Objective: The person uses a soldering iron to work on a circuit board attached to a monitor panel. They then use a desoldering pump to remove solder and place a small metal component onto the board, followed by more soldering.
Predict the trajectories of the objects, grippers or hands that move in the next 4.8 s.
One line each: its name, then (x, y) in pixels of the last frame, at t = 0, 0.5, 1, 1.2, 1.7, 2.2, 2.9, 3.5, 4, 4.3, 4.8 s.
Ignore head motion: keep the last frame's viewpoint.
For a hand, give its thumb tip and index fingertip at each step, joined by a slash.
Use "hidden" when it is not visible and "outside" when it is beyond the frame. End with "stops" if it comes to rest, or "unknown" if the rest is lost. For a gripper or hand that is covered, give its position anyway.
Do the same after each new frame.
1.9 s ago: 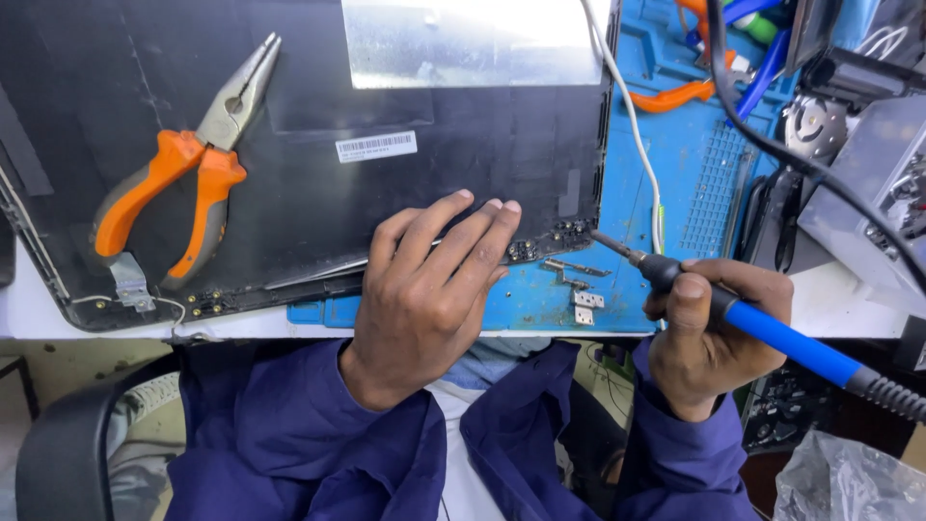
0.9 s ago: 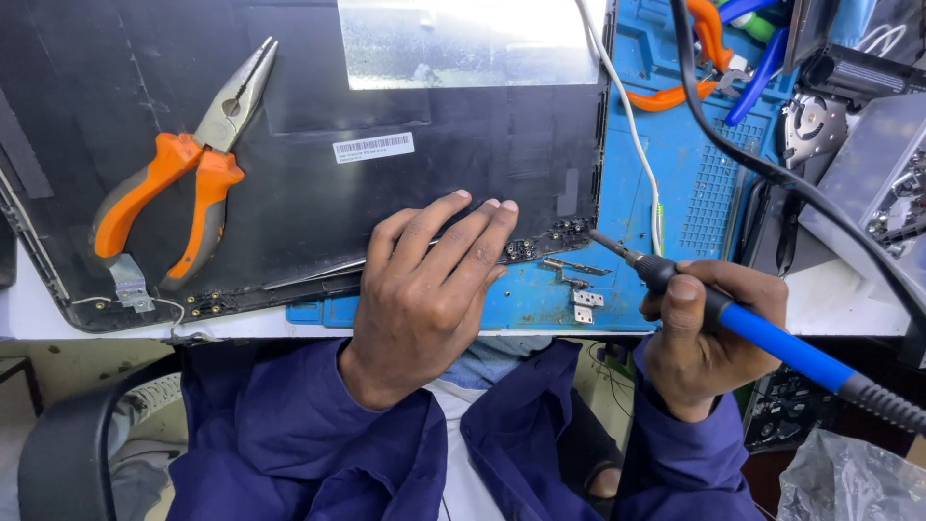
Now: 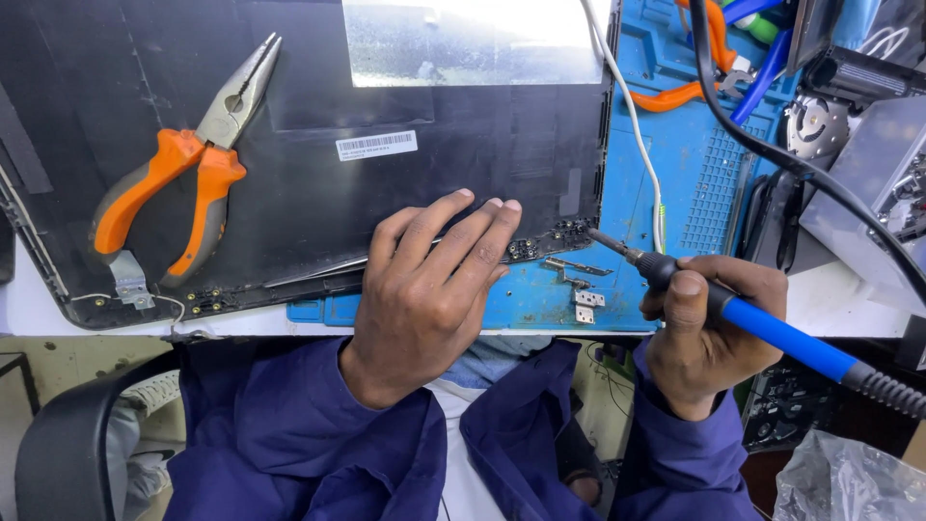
blue-handled soldering iron: (736, 313) (736, 313) (738, 312) (737, 312) (740, 315) (735, 313) (739, 315) (751, 322) (847, 498) hidden outside
left hand: (501, 248)/(512, 207) (502, 249)/(512, 207) (500, 248)/(513, 208) (502, 250)/(513, 208) (502, 249)/(512, 208) (501, 249)/(513, 208) (503, 249)/(514, 208) (500, 249)/(511, 208) (490, 269)/(508, 242) (516, 276)/(491, 258) (425, 272)/(420, 243)
right hand: (690, 281)/(698, 273) (692, 283)/(699, 274) (691, 280)/(700, 273) (691, 281)/(698, 273) (692, 283)/(702, 276) (689, 283)/(696, 275) (693, 283)/(702, 276) (710, 286)/(715, 281) (811, 473)/(729, 377) unknown

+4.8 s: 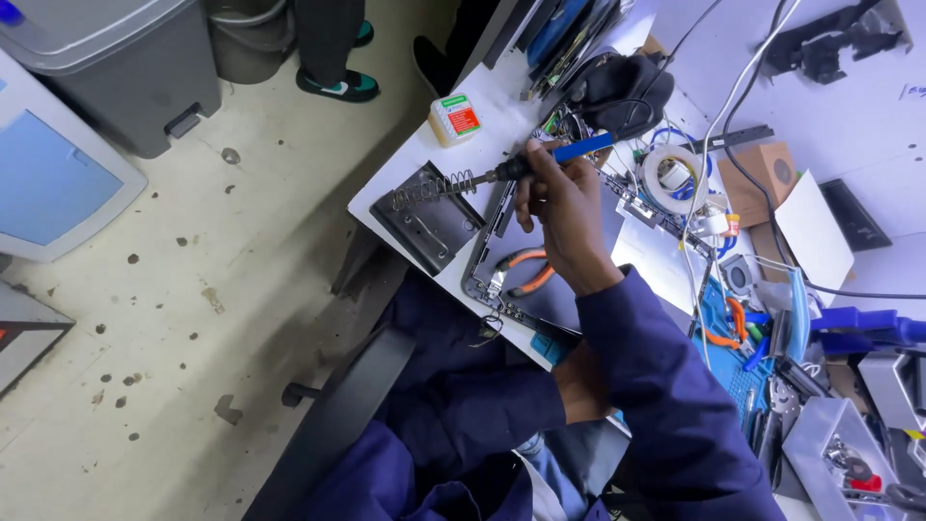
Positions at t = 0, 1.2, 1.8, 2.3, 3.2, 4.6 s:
blue-handled soldering iron: (553, 156) (520, 193) (520, 193) (520, 193) hidden hidden
small metal laptop hinge: (656, 426) (656, 426) (675, 422) (666, 393) (656, 387) (648, 393)
left hand: (612, 357)/(603, 347) (643, 385)/(654, 350) (635, 386)/(654, 360) (655, 391)/(664, 364) (641, 373)/(646, 369) (639, 370)/(641, 371)
right hand: (531, 143)/(522, 159) (705, 469)/(714, 456) (696, 446)/(697, 438) (707, 419)/(688, 405) (689, 419)/(672, 400) (664, 436)/(660, 410)

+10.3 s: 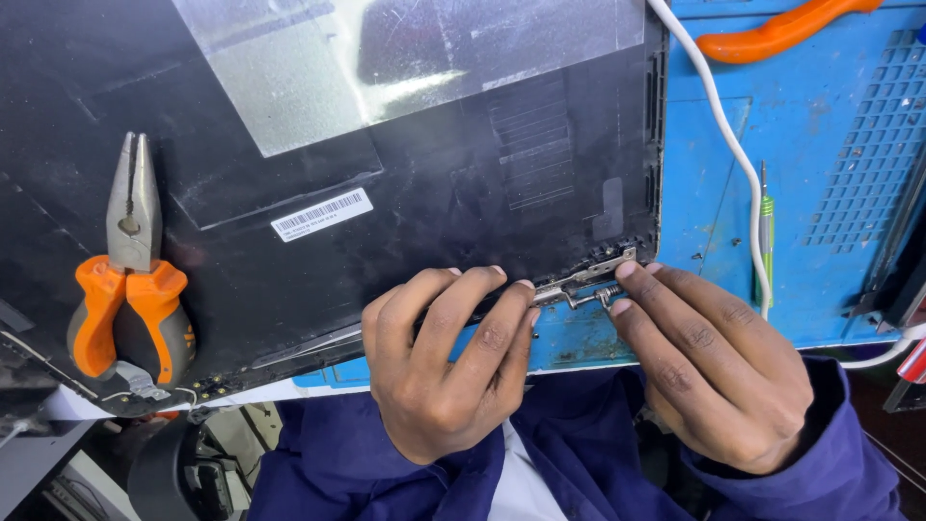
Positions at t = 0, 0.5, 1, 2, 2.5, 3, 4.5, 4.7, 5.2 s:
small metal laptop hinge: (587, 282) (588, 284) (588, 283) (587, 284) (587, 282) (586, 282) (779, 237) (804, 179) (801, 186)
left hand: (529, 292)/(528, 288) (529, 295)/(530, 288) (527, 291)/(527, 290) (525, 290)/(525, 291) (523, 291)/(527, 290) (522, 289)/(526, 289) (538, 315)/(515, 279) (532, 322)/(512, 288) (531, 336)/(524, 316)
right hand: (639, 338)/(619, 304) (630, 335)/(617, 306) (636, 335)/(617, 303) (638, 334)/(617, 304) (641, 337)/(616, 302) (641, 336)/(615, 303) (815, 289)/(821, 273) (843, 239)/(839, 212) (825, 238)/(825, 219)

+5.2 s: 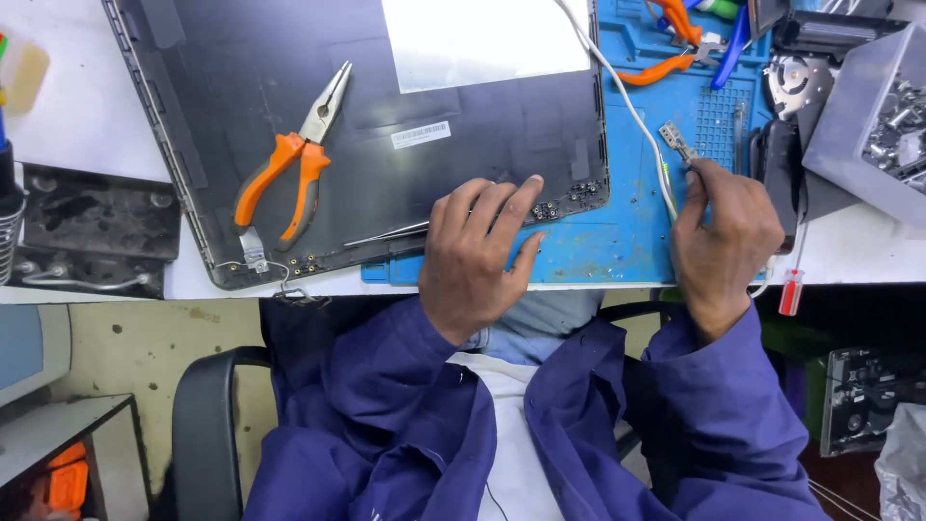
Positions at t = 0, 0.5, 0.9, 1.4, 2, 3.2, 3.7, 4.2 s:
small metal laptop hinge: (679, 145) (571, 195) (567, 174) (568, 180) stops
left hand: (535, 232)/(536, 185) (548, 220)/(536, 197) (530, 184)/(533, 176) (526, 177)/(537, 179) (531, 179)/(537, 183) stops
right hand: (699, 174)/(695, 162) (619, 219)/(590, 208) (617, 206)/(590, 196) (605, 209)/(591, 201) (598, 211)/(592, 202) stops

